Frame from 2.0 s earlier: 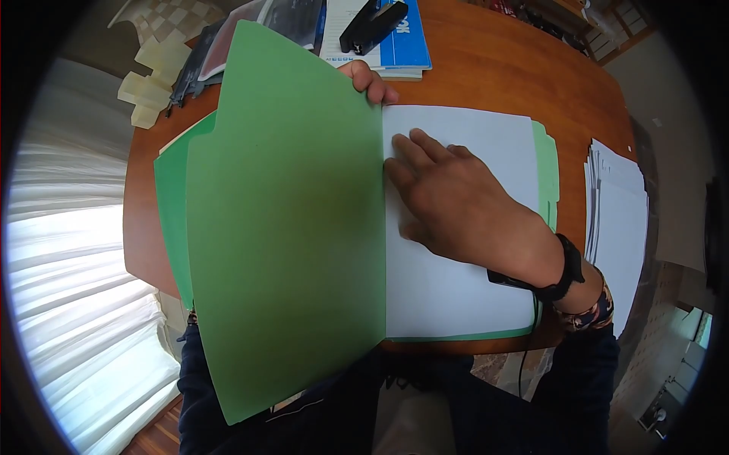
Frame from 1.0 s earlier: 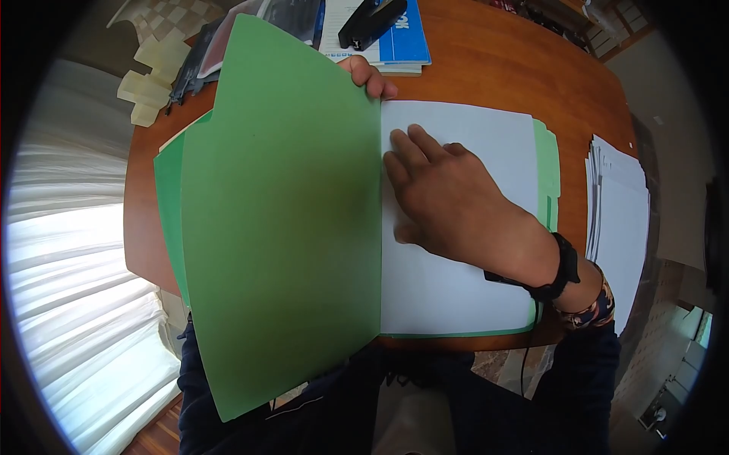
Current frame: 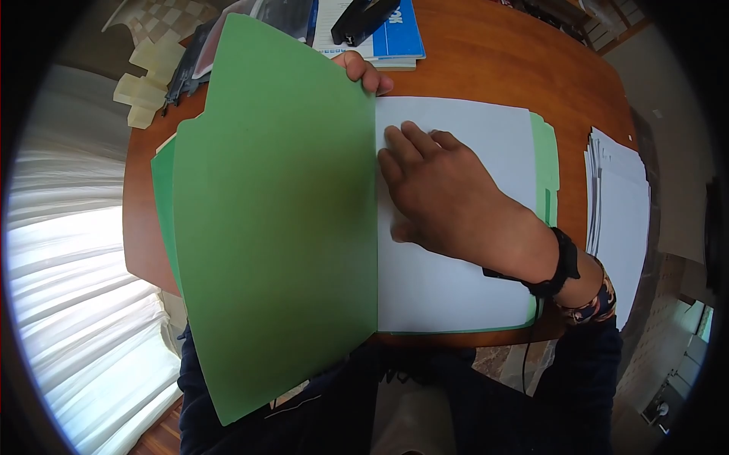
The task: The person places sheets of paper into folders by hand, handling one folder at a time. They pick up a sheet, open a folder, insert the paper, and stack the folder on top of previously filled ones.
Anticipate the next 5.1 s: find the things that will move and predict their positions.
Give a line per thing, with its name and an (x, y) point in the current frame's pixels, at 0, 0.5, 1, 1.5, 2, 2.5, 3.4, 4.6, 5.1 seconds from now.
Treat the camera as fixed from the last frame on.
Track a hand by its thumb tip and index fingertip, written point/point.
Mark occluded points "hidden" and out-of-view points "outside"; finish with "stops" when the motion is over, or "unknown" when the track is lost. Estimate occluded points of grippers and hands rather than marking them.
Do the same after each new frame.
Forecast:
green file folder: (294, 221) (312, 202) (300, 207) (294, 207) (287, 205) (304, 179) (443, 188) (451, 121) (447, 98)
white sheet of paper: (456, 218) (474, 220) (474, 220) (475, 220) (464, 227) (473, 222) (576, 154) (574, 45) outside
left hand: (343, 77)/(345, 82) (351, 72)/(371, 64) (327, 65)/(341, 59) (321, 67)/(329, 67) (336, 74)/(334, 73) (391, 63)/(406, 59) (357, 63)/(364, 43) (364, 66)/(376, 61) (363, 60)/(370, 53)
right hand: (412, 227)/(398, 160) (468, 73)/(484, 64) (488, 77)/(498, 64) (440, 104)/(445, 88) (430, 118)/(454, 111) (438, 106)/(460, 106) (514, 49)/(512, 64) (532, 16)/(520, 15) (535, 10)/(515, 26)

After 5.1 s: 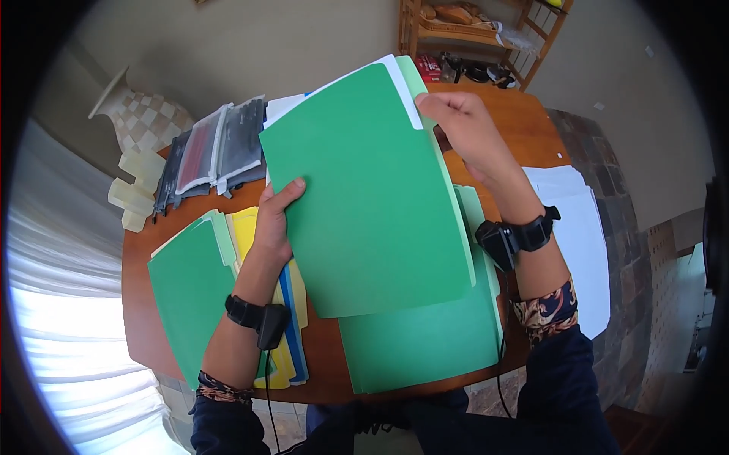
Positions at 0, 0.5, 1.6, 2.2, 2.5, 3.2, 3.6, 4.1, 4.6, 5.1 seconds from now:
green file folder: (367, 196) (369, 197) (370, 212) (363, 222) (366, 242) (368, 243) (371, 245) (370, 200) (193, 287) (201, 311)
white sheet of paper: (404, 97) (413, 99) (443, 144) (438, 160) (428, 171) (428, 172) (431, 174) (455, 144) (207, 199) (210, 242)
left hand: (302, 178)/(308, 170) (305, 183)/(308, 171) (316, 197)/(318, 179) (279, 189)/(294, 157) (279, 190)/(281, 146) (282, 186)/(282, 150) (286, 188)/(291, 153) (320, 192)/(321, 167) (153, 278)/(155, 263) (170, 311)/(161, 311)
right hand: (416, 97)/(406, 117) (416, 89)/(408, 82) (414, 100)/(410, 82) (406, 113)/(398, 97) (392, 130)/(382, 114) (391, 130)/(384, 116) (390, 134)/(384, 123) (434, 92)/(423, 79) (450, 64)/(431, 51) (437, 71)/(417, 58)

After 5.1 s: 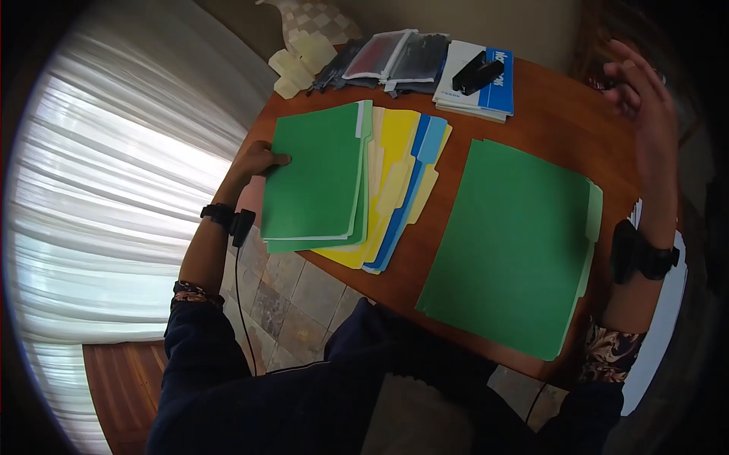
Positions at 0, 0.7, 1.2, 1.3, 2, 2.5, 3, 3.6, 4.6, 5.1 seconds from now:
green file folder: (316, 173) (319, 150) stops
green file folder: (513, 245) (513, 245) (513, 245) (513, 245) (513, 245) (513, 245) (528, 259) (534, 263) (423, 203) (415, 197)
white sheet of paper: (663, 318) (663, 318) (663, 318) (663, 318) (663, 318) (643, 331) (628, 346) (626, 343) (573, 298) (490, 258)
left hand: (287, 157)/(276, 156) (535, 210)/(546, 153) (535, 207)/(546, 155) (536, 208)/(546, 154) (536, 206)/(544, 151) (535, 209)/(548, 158) (535, 207)/(550, 160) (510, 154)/(526, 152) (436, 115)/(453, 108) (488, 141)/(496, 141)
right hand: (624, 60)/(610, 45) (623, 66)/(610, 65) (615, 97)/(607, 91) (630, 130)/(623, 118) (639, 274)/(658, 245) (640, 276)/(659, 259) (643, 274)/(661, 263) (664, 269)/(668, 266) (638, 169)/(637, 174) (525, 180)/(537, 176)

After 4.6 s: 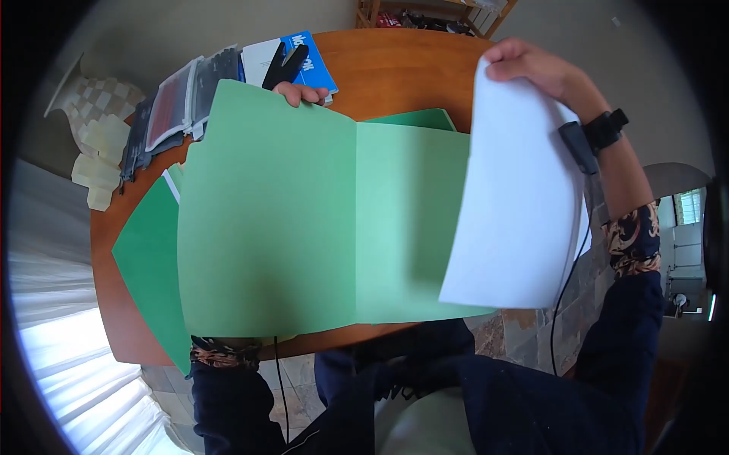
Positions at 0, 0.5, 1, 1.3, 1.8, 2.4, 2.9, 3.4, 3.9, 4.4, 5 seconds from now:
green file folder: (308, 222) (293, 224) (304, 221) (300, 214) (299, 215) (293, 220) (293, 225) (294, 226) (293, 226) (292, 223) (292, 215)
white sheet of paper: (518, 188) (424, 209) (435, 156) (433, 144) (436, 144) (433, 149) (433, 154) (433, 157) (430, 156) (443, 155) (446, 154)
left hand: (272, 124)/(287, 107) (336, 121)/(340, 119) (336, 110)/(335, 110) (337, 110)/(332, 107) (342, 107)/(337, 108) (330, 112)/(333, 107) (328, 114)/(333, 107) (326, 112)/(333, 107) (327, 112)/(332, 109) (335, 112)/(337, 110) (341, 107)/(335, 109)
right hand: (487, 68)/(485, 72) (383, 137)/(389, 127) (379, 122)/(378, 105) (382, 170)/(368, 134) (379, 174)/(366, 136) (389, 163)/(375, 132) (387, 171)/(372, 133) (414, 189)/(384, 138) (407, 189)/(379, 141) (409, 189)/(379, 144) unknown

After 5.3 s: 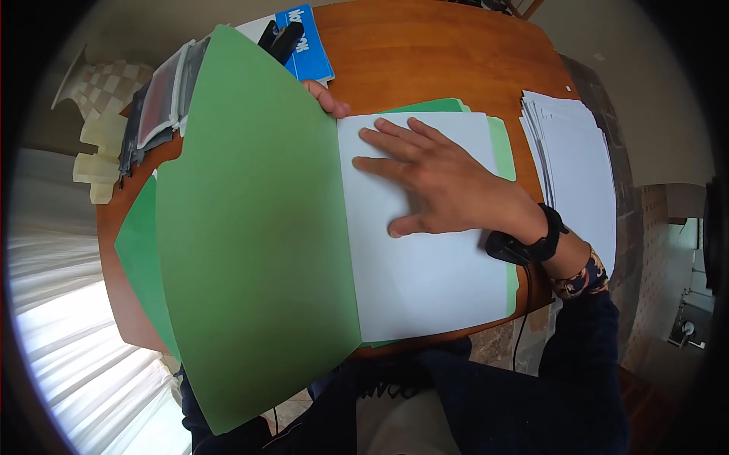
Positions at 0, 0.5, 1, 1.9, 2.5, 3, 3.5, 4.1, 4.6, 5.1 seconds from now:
green file folder: (264, 233) (278, 236) (276, 235) (401, 206) (382, 198) (377, 173) (367, 151) (167, 263) (175, 269) (156, 261)
left hand: (318, 104)/(323, 107) (326, 120)/(331, 118) (323, 112)/(328, 113) (313, 107)/(312, 89) (302, 98)/(291, 80) (308, 103)/(310, 76) (288, 88)/(297, 66) (108, 249)/(112, 223) (127, 265)/(122, 250) (367, 203)/(366, 141)
right hand: (399, 220)/(366, 160) (403, 222)/(365, 161) (399, 217)/(371, 158) (498, 39)/(460, 31) (451, 80)/(457, 48) (459, 74)/(449, 59) (490, 53)/(459, 58) (474, 58)/(448, 63) (469, 61)/(447, 65) (469, 67)/(450, 71)

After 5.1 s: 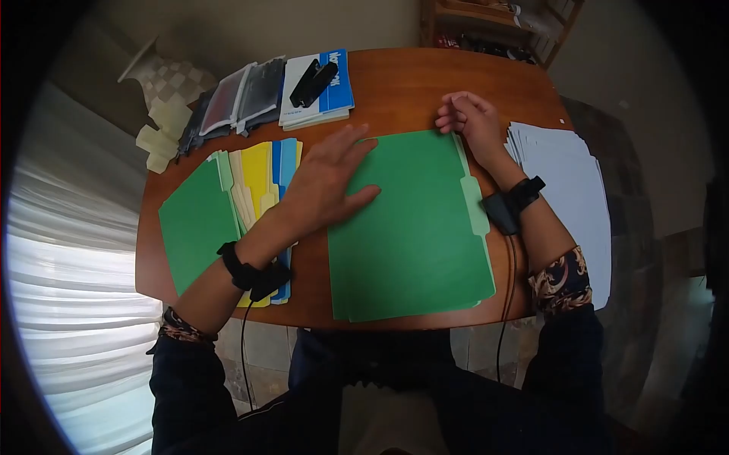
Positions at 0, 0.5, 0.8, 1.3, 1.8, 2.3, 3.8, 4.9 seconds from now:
green file folder: (408, 227) (408, 227) (408, 227) (408, 227) (407, 228) (407, 232) (406, 222) (386, 233)
white sheet of paper: (569, 205) (569, 205) (569, 205) (569, 205) (564, 234) (565, 233) (568, 255) (569, 260)
left hand: (370, 187)/(372, 141) (390, 177)/(394, 133) (386, 179)/(391, 131) (382, 175)/(381, 130) (376, 172)/(380, 126) (372, 161)/(372, 140) (352, 144)/(355, 133) (327, 131)/(331, 121)
right hand: (457, 96)/(445, 101) (466, 93)/(455, 98) (466, 90)/(457, 96) (545, 163)/(548, 140) (541, 187)/(552, 155) (540, 185)/(554, 151) (551, 178)/(559, 162) (559, 193)/(567, 167)

